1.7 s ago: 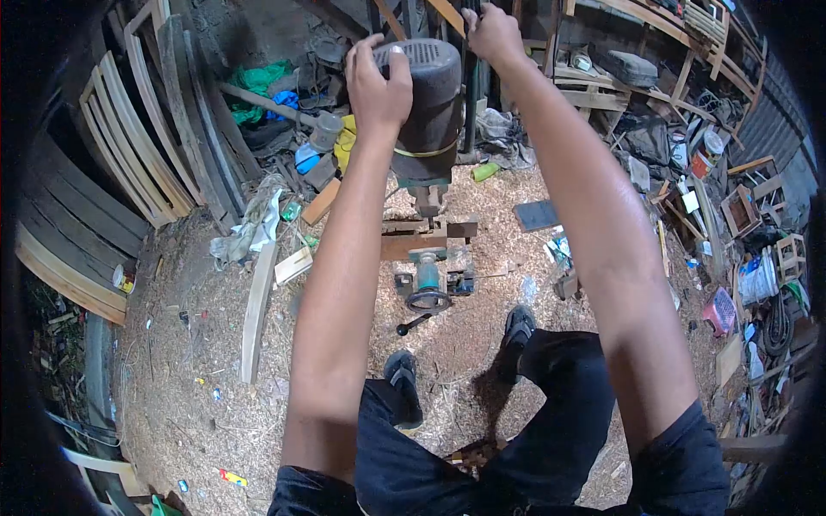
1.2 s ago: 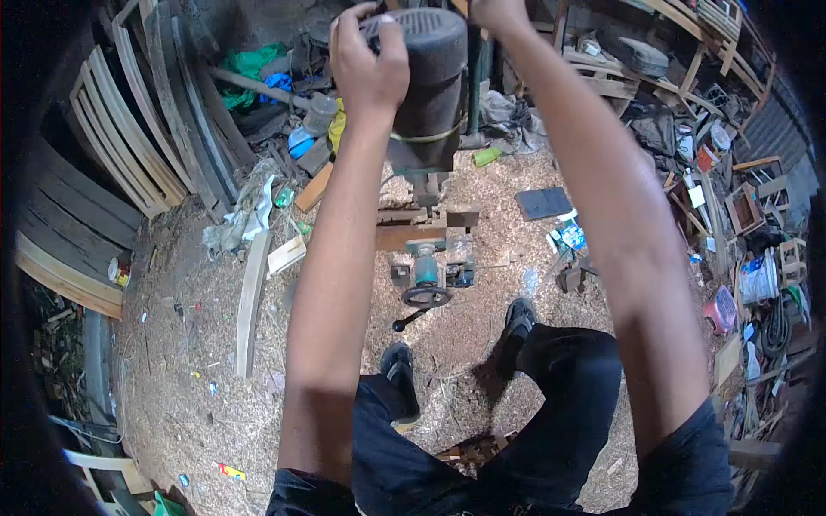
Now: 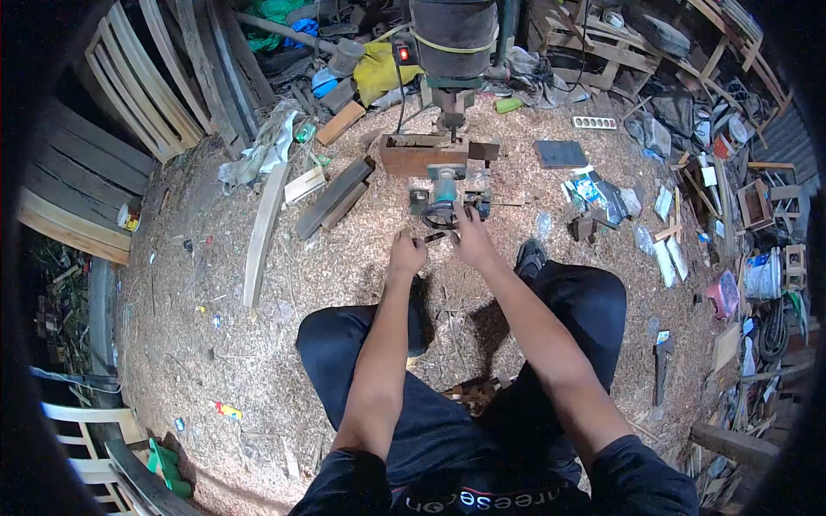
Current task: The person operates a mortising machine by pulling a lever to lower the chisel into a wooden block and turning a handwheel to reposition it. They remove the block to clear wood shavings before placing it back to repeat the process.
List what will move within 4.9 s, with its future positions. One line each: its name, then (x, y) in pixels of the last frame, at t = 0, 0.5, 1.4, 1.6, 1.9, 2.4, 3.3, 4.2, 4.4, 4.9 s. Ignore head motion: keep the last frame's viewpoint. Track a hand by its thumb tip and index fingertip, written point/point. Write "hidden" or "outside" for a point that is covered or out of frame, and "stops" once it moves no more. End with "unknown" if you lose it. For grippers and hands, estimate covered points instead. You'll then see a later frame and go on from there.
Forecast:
black handwheel: (444, 217) (443, 214) (438, 210) (444, 209) (444, 209) (444, 209) (451, 201) stops
left hand: (418, 237)/(409, 228) (429, 245)/(425, 240) (410, 194)/(406, 190) (405, 109)/(400, 110) (401, 57)/(392, 57) (420, 144)/(417, 146) (443, 193)/(441, 197) stops
right hand: (455, 233)/(459, 199) (459, 232)/(456, 198) (453, 219)/(457, 195) (449, 148)/(465, 131) (466, 65)/(489, 61) (485, 161)/(485, 166) (485, 208)/(471, 214) (483, 204)/(471, 214) (487, 205)/(471, 213) (480, 205)/(468, 211)

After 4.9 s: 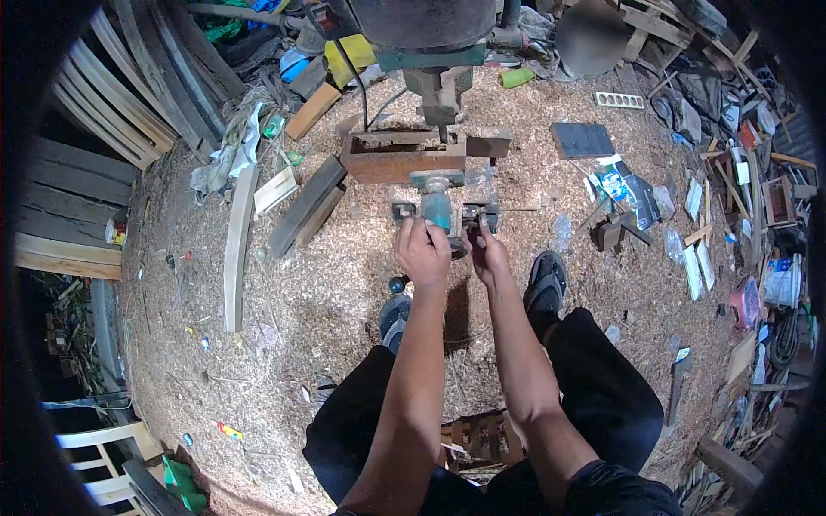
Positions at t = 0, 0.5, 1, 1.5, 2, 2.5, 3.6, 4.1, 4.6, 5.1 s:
left hand: (429, 223)/(427, 228) (429, 223)/(427, 225) (426, 222)/(427, 224) (429, 222)/(427, 229) (429, 224)/(427, 226) (428, 224)/(427, 229) (375, 216)/(395, 225) (393, 221)/(403, 237) stops
right hand: (484, 221)/(469, 226) (487, 220)/(474, 225) (475, 221)/(483, 225) (474, 224)/(490, 229) (470, 220)/(487, 230) (482, 222)/(474, 233) (480, 234)/(463, 235) (463, 230)/(458, 250) (488, 228)/(483, 239) (470, 228)/(491, 232)

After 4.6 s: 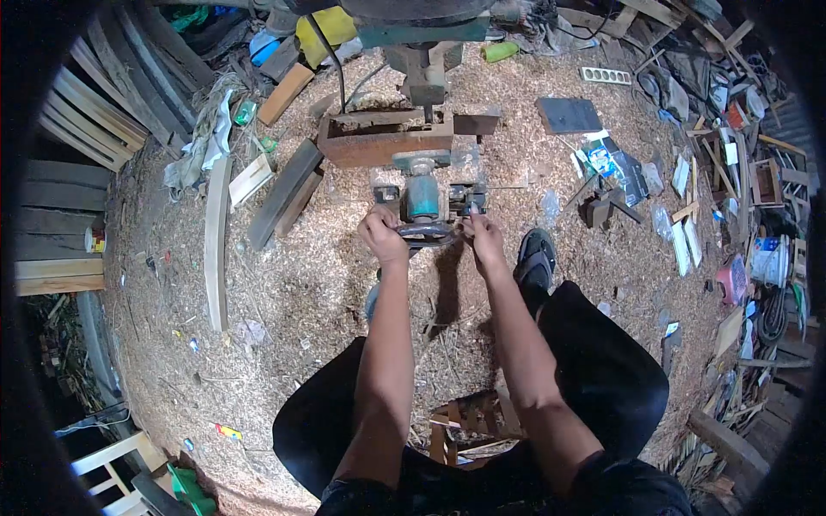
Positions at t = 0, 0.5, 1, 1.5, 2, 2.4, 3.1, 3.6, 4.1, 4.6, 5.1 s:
black handwheel: (423, 232) (429, 230) (427, 229) (419, 243) (439, 254) (439, 254) (427, 255) (401, 243) (400, 241) (420, 245) (418, 241)
black ball-knob lever: (397, 278) (397, 278) (397, 278) (397, 278) (413, 274) (470, 259) (410, 275) (379, 268) (387, 265) (410, 269) (414, 266)
left hand: (376, 210)/(389, 225) (374, 210)/(386, 226) (375, 210)/(387, 225) (373, 204)/(394, 217) (395, 257)/(407, 269) (487, 253)/(482, 259) (403, 253)/(419, 254) (361, 257)/(364, 252) (370, 253)/(377, 254) (400, 253)/(395, 247) (396, 261)/(374, 248)
right hand: (476, 209)/(470, 220) (458, 209)/(479, 213) (457, 206)/(469, 212) (488, 217)/(480, 216) (490, 221)/(468, 226) (532, 210)/(504, 216) (461, 212)/(452, 225) (440, 213)/(433, 227) (444, 214)/(435, 229) (456, 212)/(447, 223) (451, 213)/(441, 225)

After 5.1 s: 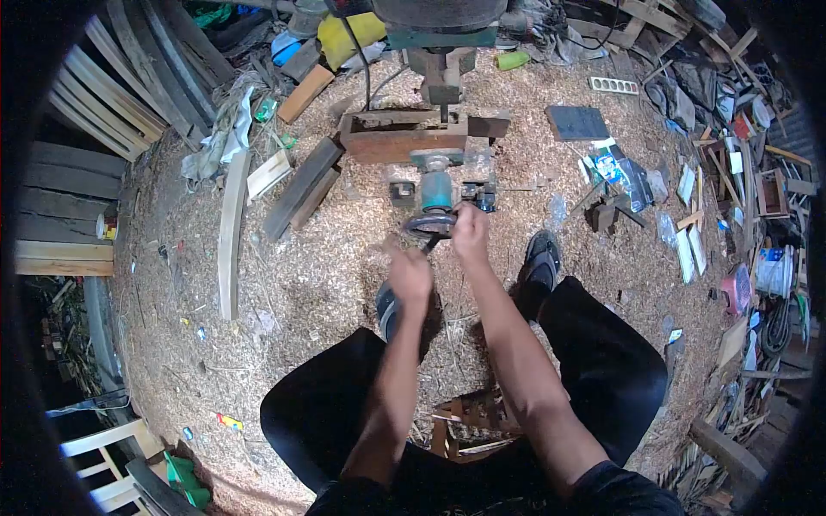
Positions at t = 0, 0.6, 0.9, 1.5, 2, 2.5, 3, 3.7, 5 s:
black ball-knob lever: (427, 249) (408, 252) (436, 250) hidden hidden hidden hidden hidden hidden
left hand: (409, 251)/(389, 239) (381, 248)/(369, 226) (423, 250)/(400, 230) (445, 214)/(414, 201) (445, 217)/(413, 203) (445, 215)/(415, 202) (442, 217)/(414, 205) (401, 225)/(401, 230) (414, 229)/(408, 230)
right hand: (462, 207)/(452, 219) (459, 204)/(451, 217) (482, 204)/(470, 210) (472, 207)/(490, 208) (484, 206)/(473, 211) (497, 202)/(477, 206) (474, 202)/(480, 217) (435, 200)/(449, 212) (453, 190)/(447, 210)

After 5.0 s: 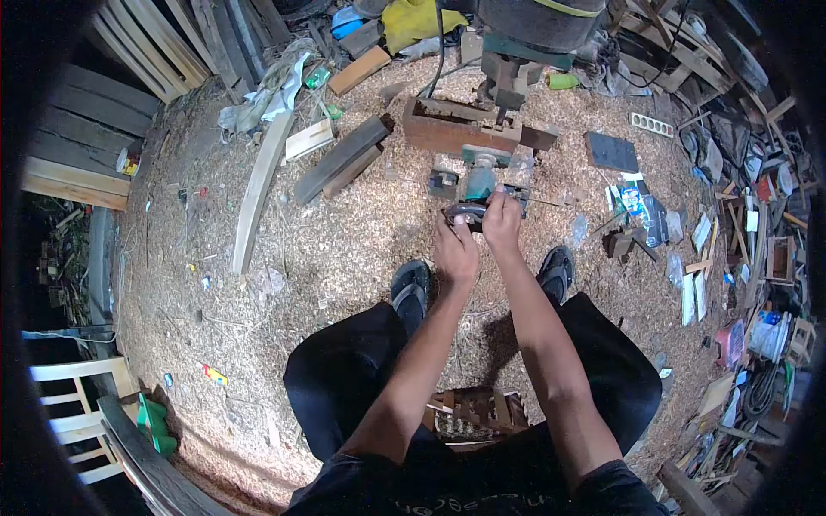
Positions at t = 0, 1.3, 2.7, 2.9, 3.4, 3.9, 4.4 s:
left hand: (454, 216)/(445, 216) (471, 211)/(439, 203) stops
right hand: (498, 187)/(487, 205) (522, 210)/(518, 214) (533, 210)/(501, 210) (528, 213)/(509, 216) (542, 218)/(525, 217) (502, 233)/(512, 224) (510, 226)/(515, 220)

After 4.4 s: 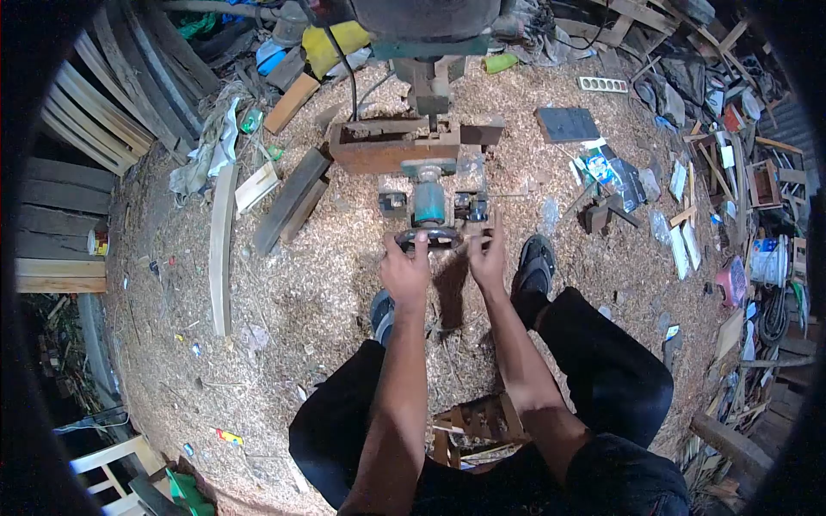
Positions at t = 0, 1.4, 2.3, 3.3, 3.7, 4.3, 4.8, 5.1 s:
left hand: (423, 231)/(392, 232) (391, 234)/(395, 235) (401, 202)/(412, 222) (403, 207)/(405, 222) (400, 193)/(400, 198) (386, 213)/(404, 208) (389, 228)/(408, 216) (399, 230)/(400, 213)
right hand: (471, 236)/(475, 227) (467, 223)/(456, 240) (444, 220)/(441, 227) (447, 209)/(441, 226) (477, 217)/(462, 213) (471, 234)/(482, 224) (453, 255)/(459, 234) (467, 253)/(472, 232)

